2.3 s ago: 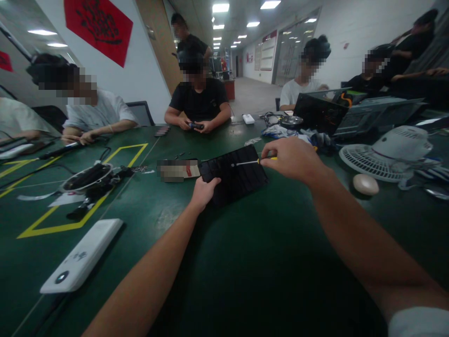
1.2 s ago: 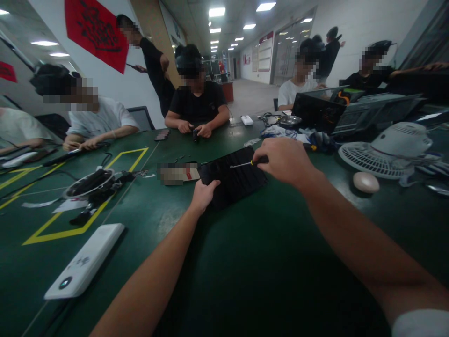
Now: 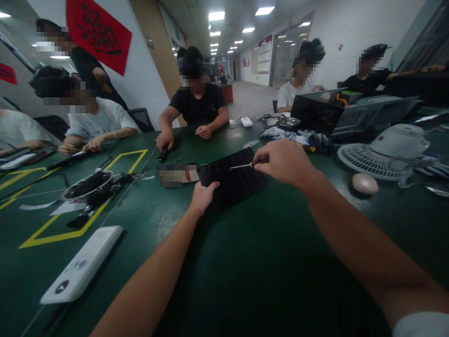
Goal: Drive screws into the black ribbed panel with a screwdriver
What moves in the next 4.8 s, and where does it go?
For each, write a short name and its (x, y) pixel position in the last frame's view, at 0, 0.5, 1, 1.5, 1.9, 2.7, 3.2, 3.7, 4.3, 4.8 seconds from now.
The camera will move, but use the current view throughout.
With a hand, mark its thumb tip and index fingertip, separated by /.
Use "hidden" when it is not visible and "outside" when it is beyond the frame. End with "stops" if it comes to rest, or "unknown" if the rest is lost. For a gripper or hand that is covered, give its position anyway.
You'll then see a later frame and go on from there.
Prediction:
right hand: (257, 164)/(253, 162) (259, 163)/(254, 162) (258, 164)/(254, 163) (259, 162)/(254, 161) (257, 163)/(254, 162) (257, 164)/(258, 165) (263, 168)/(261, 163) (259, 168)/(258, 165) (255, 167)/(259, 168) (267, 165)/(264, 159)

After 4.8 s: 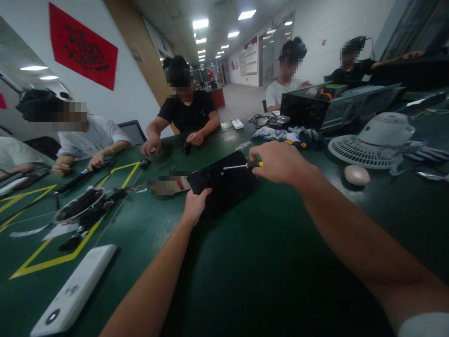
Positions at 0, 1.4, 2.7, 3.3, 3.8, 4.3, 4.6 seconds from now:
right hand: (256, 168)/(253, 162) (251, 170)/(246, 166) stops

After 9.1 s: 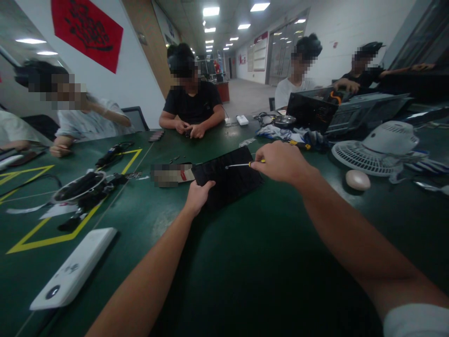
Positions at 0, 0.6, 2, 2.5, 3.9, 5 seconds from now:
right hand: (252, 163)/(257, 164) (250, 167)/(253, 164) (253, 161)/(249, 160) (251, 161)/(252, 160) (258, 161)/(252, 159) (255, 165)/(255, 164)

